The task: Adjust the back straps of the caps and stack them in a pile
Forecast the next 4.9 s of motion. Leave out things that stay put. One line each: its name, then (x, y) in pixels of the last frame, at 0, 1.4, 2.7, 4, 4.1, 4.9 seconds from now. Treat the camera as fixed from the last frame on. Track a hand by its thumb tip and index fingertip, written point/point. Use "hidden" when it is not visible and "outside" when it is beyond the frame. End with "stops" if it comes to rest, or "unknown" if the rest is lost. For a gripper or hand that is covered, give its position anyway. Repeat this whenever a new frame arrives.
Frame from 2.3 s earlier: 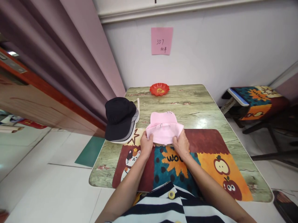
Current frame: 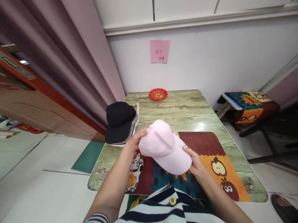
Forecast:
pink baseball cap: (164, 146) (194, 112) stops
black baseball cap: (120, 121) (120, 121) (120, 121) (119, 122) (117, 119) (165, 135)
left hand: (147, 129)/(151, 131) (154, 139)/(155, 140) (154, 141)/(156, 142) (111, 115)/(110, 118) (107, 112)/(106, 114) (152, 125)/(153, 127)
right hand: (181, 147)/(178, 144) (207, 123)/(206, 121) (178, 125)/(178, 128) (167, 128)/(167, 130) (166, 127)/(167, 130) (177, 123)/(169, 123)

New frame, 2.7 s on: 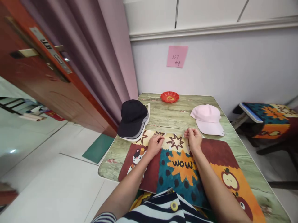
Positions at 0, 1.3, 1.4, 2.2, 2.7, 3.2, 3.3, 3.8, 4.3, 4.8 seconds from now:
black baseball cap: (133, 117) (133, 117) (132, 113) (174, 135) (176, 143) (175, 140) (175, 139) (174, 138) (180, 122) (173, 128)
left hand: (162, 140)/(164, 141) (127, 109)/(125, 112) (124, 106)/(122, 107) (162, 123)/(163, 126) (155, 130)/(166, 127) (156, 129)/(165, 129) (156, 131)/(163, 130) (159, 132)/(160, 130) (164, 116)/(164, 114) (156, 128)/(158, 126)
right hand: (188, 128)/(188, 130) (176, 129)/(176, 131) (176, 128)/(176, 131) (187, 126)/(180, 124) (188, 127)/(183, 125) (189, 126)/(182, 124) (188, 126)/(182, 124) (186, 127)/(183, 126) (193, 126)/(194, 119) (193, 125)/(192, 122)

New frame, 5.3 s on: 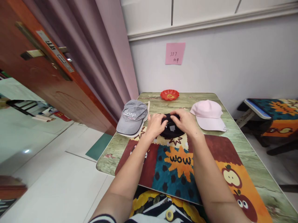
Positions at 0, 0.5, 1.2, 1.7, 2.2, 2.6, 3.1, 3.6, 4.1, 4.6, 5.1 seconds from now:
left hand: (167, 122)/(167, 120) (167, 123)/(167, 122) (170, 120)/(169, 120) (171, 120)/(170, 119) (173, 122)/(174, 117) (172, 120)/(170, 117) (170, 120)/(169, 116) (171, 120)/(169, 116) (172, 122)/(171, 117) (173, 123)/(174, 118) (174, 123)/(175, 119)
right hand: (173, 117)/(170, 116) (180, 121)/(179, 123) (178, 118)/(175, 116) (174, 119)/(174, 120) (174, 117)/(177, 122) (179, 116)/(176, 117) (180, 112)/(179, 118) (174, 116)/(176, 123) (173, 119)/(175, 126) (176, 121)/(178, 128) (176, 121)/(179, 127)

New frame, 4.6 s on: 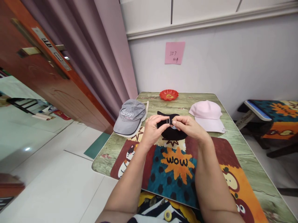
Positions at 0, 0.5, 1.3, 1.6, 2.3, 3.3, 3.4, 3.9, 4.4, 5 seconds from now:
left hand: (169, 124)/(170, 119) (170, 124)/(171, 120) (163, 118)/(161, 122) (167, 120)/(166, 124) (160, 117)/(158, 121) (176, 125)/(177, 124) (175, 125)/(176, 125) (174, 124)/(172, 123) (175, 125)/(173, 121) (176, 126)/(174, 121)
right hand: (173, 122)/(174, 129) (173, 122)/(175, 128) (172, 128)/(172, 119) (165, 125)/(164, 119) (172, 123)/(169, 116) (175, 117)/(174, 121) (176, 116)/(175, 121) (179, 118)/(180, 119) (180, 120)/(180, 121) (179, 122)/(179, 124)

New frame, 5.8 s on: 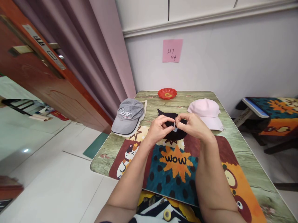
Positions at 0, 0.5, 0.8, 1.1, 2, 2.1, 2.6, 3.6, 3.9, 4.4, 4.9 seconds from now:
left hand: (174, 128)/(175, 123) (171, 125)/(171, 121) (167, 124)/(166, 121) (163, 119)/(161, 119) (169, 122)/(165, 126) (167, 122)/(164, 125) (157, 122)/(156, 123) (165, 124)/(166, 120) (161, 124)/(166, 119) (163, 121)/(165, 115) (164, 119)/(160, 121)
right hand: (178, 125)/(178, 127) (172, 122)/(172, 117) (168, 125)/(165, 118) (169, 123)/(167, 118) (170, 124)/(167, 119) (169, 124)/(167, 119) (169, 123)/(168, 118) (175, 121)/(174, 123) (176, 118)/(179, 126) (168, 122)/(165, 116) (168, 121)/(165, 119)

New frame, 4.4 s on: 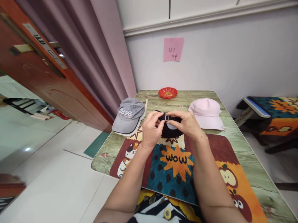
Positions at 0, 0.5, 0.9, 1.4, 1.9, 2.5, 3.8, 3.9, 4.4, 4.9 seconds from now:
left hand: (163, 121)/(165, 115) (165, 118)/(161, 120) (167, 120)/(165, 123) (167, 120)/(165, 123) (164, 119)/(162, 115) (166, 123)/(163, 127) (153, 125)/(157, 114) (157, 127)/(158, 114) (165, 125)/(163, 118) (157, 122)/(156, 112)
right hand: (169, 121)/(165, 116) (169, 121)/(166, 118) (167, 125)/(163, 120) (165, 125)/(163, 120) (173, 122)/(171, 122) (170, 124)/(173, 128) (186, 122)/(182, 114) (183, 125)/(179, 116) (179, 121)/(182, 120) (177, 121)/(178, 117)

